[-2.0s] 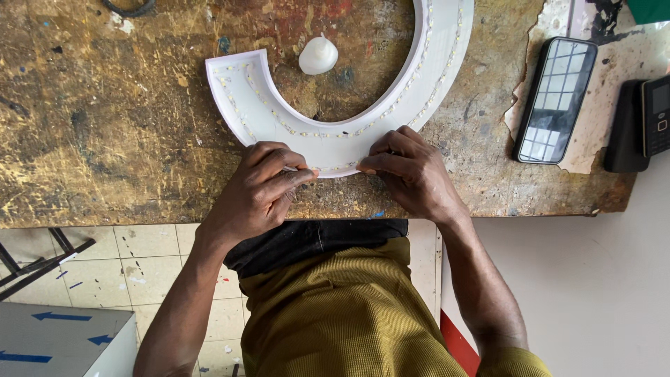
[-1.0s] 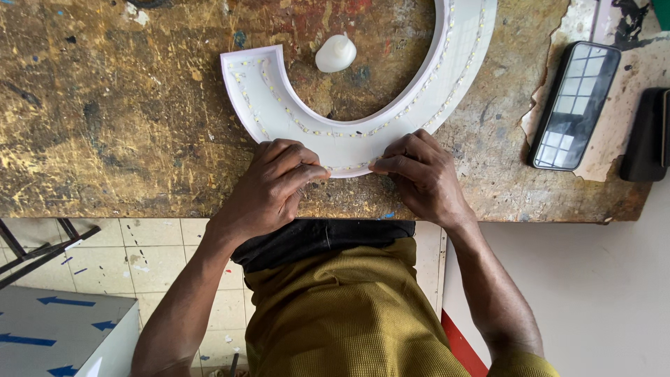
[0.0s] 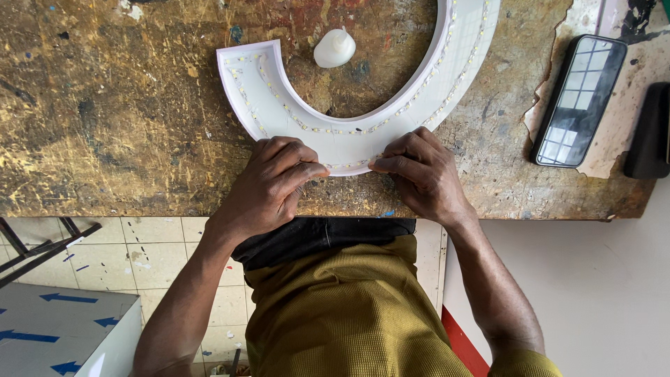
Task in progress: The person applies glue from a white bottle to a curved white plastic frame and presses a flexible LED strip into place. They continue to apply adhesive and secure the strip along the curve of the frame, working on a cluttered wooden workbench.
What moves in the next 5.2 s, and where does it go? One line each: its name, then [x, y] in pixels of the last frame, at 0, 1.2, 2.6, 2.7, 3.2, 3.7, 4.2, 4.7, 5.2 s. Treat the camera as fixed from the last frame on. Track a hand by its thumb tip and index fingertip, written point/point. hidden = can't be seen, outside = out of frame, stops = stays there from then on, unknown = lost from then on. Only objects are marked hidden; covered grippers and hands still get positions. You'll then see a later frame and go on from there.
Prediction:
left hand: [307, 172]/[324, 177] [363, 171]/[356, 178] [366, 168]/[359, 176] [366, 166]/[358, 174] [365, 167]/[357, 176] [369, 171]/[369, 161] [369, 174]/[373, 168] [370, 179]/[372, 176] [362, 158]/[361, 152]
right hand: [387, 160]/[376, 169] [397, 155]/[391, 153] [393, 155]/[380, 166] [393, 155]/[379, 161] [400, 153]/[395, 150] [392, 153]/[390, 152] [399, 159]/[392, 156] [386, 177]/[383, 173] [391, 145]/[381, 134]

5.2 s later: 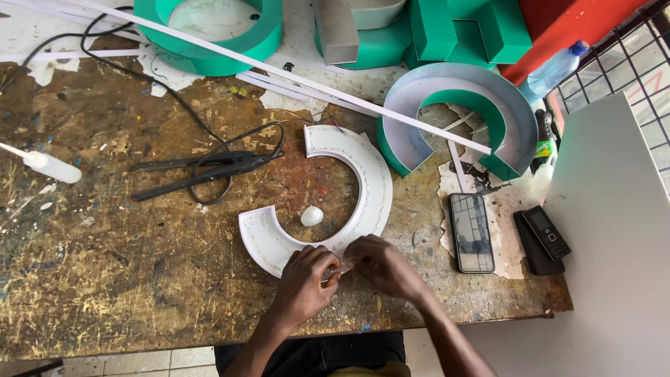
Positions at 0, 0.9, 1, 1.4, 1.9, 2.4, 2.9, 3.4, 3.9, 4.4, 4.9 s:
long flexible white strip: [277, 71] [277, 71] [250, 52] [241, 98] [268, 122] [268, 121] [273, 118] [306, 143] [334, 136] [305, 125] [335, 138]
long white plastic strip: [309, 92] [270, 86] [270, 91] [229, 115] [308, 150] [319, 153] stops
left hand: [337, 278]/[334, 272] [339, 273]/[337, 267] [338, 274]/[336, 268] [340, 274]/[337, 270] [339, 275]/[338, 273] [340, 274]/[339, 274] [339, 274]/[338, 274] [339, 275]/[338, 274] [337, 275]/[339, 274] [340, 274]/[344, 263] [344, 274]/[347, 257]
right hand: [353, 264]/[345, 258] [349, 110]/[341, 96] [343, 107]/[342, 91] [380, 180]/[376, 172] [402, 203]/[397, 187] [414, 193]/[415, 164] [406, 196]/[408, 176] [440, 188]/[450, 177] [464, 181]/[486, 167] [445, 156]/[443, 136] [449, 165]/[465, 136]

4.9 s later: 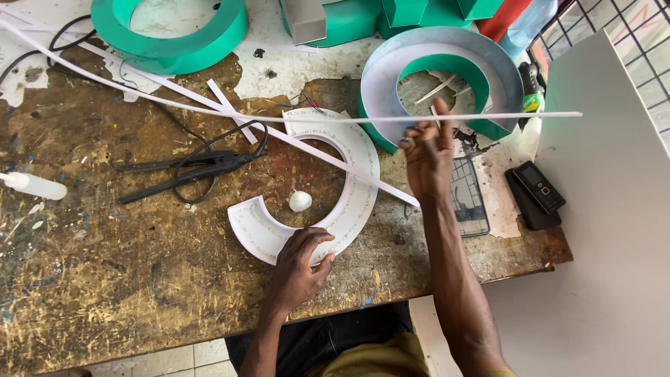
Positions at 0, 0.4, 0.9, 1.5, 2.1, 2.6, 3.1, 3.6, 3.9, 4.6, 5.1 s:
white C-shaped plastic frame: [339, 228] [339, 228] [339, 228] [339, 228] [339, 228] [339, 228] [339, 228] [339, 228] [346, 218] [337, 237] [319, 244]
long flexible white strip: [298, 119] [346, 115] [359, 121] [371, 120] [383, 134] [487, 111] [491, 46] [403, 34] [306, 62] [355, 30] [250, 122]
long white plastic strip: [262, 128] [262, 128] [262, 128] [262, 128] [262, 128] [262, 128] [262, 128] [262, 128] [262, 128] [269, 108] [301, 105]
shorter white strip piece: hidden hidden hidden hidden [166, 39] [475, 53] outside [332, 62] stops
left hand: [332, 256]/[333, 239] [331, 257]/[332, 244] [332, 257]/[331, 246] [261, 155]/[265, 157] [296, 129]/[293, 119] [335, 161]/[339, 151] [320, 106]/[320, 100] [321, 226]/[325, 219] [343, 235]/[339, 218] [307, 285]/[305, 238] [266, 258]/[253, 217]
right hand: [424, 132]/[438, 100] [402, 135]/[412, 103] [377, 138]/[392, 103] [408, 123]/[399, 106] [388, 138]/[385, 125] [374, 139]/[376, 124] [376, 135]/[377, 118] [357, 152]/[361, 129] [347, 160]/[352, 154] [377, 117]/[391, 96] [350, 223]/[349, 219]

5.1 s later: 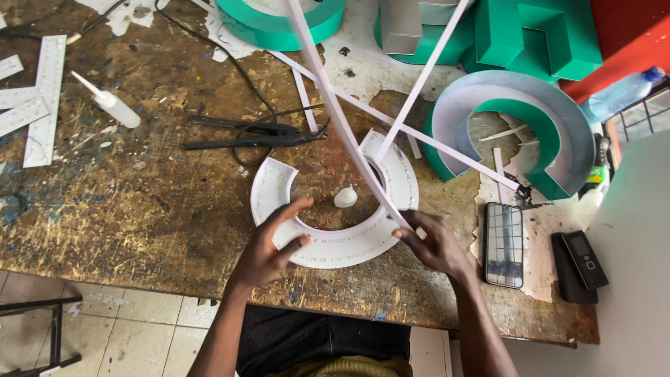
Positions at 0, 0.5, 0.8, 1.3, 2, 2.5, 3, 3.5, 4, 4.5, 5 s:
long flexible white strip: [335, 110] [250, 204] [228, 214] [244, 199] [307, 211] [325, 224] [359, 311] [418, 263] [417, 213] stops
left hand: [311, 240]/[309, 198] [318, 233]/[307, 191] [337, 243]/[340, 234] [332, 235]/[335, 223] [211, 190]/[186, 172] [174, 203]/[183, 199] [245, 228]/[254, 226] [318, 269]/[320, 263] [327, 274]/[329, 247] [311, 262]/[312, 261] [311, 260]/[317, 261]
right hand: [395, 233]/[395, 230] [388, 254]/[377, 236] [377, 262]/[363, 251] [387, 262]/[372, 254] [431, 252]/[424, 247] [451, 229]/[450, 227] [427, 225]/[415, 224] [431, 172]/[417, 156] [356, 261]/[350, 251] [348, 264]/[334, 254] [341, 260]/[327, 258]

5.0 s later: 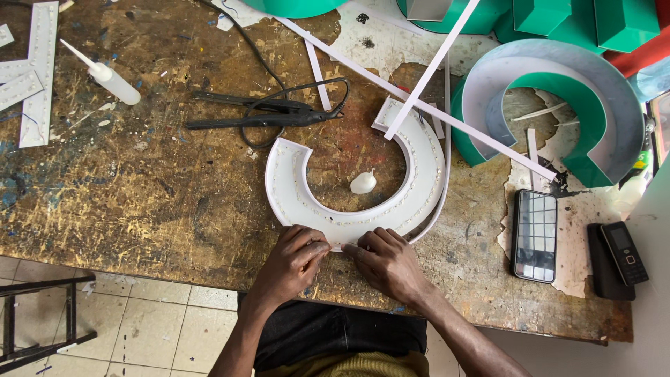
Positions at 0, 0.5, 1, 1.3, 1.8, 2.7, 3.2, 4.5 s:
long flexible white strip: [440, 207] [440, 207] [440, 206] [439, 207] [438, 201] [436, 191] stops
right hand: [356, 252]/[341, 249] [354, 253]/[343, 253] [352, 251]/[342, 255] [353, 249]/[340, 255] [353, 248]/[341, 253] [353, 252]/[346, 249] [352, 244]/[345, 246] [349, 240]/[350, 243]

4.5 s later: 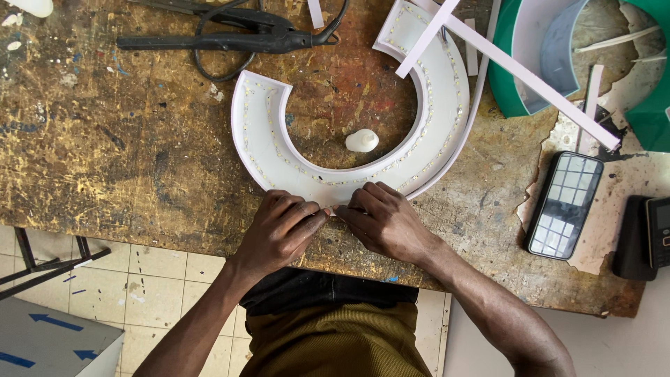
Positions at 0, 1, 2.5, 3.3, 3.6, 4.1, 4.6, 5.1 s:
small white glue bottle: [362, 140] [362, 140] [381, 183] [387, 175] [377, 181] [379, 172] [347, 145] [343, 141]
long flexible white strip: [456, 155] [459, 147] [467, 122] [469, 124] [466, 132] [464, 138] [461, 154] [452, 162]
right hand: [342, 213]/[343, 216] [353, 161]/[358, 117] [364, 184]/[367, 169] [370, 177]/[377, 164] [359, 191]/[366, 173] [374, 189]/[377, 171] [338, 158]/[340, 129] [364, 227]/[362, 220]

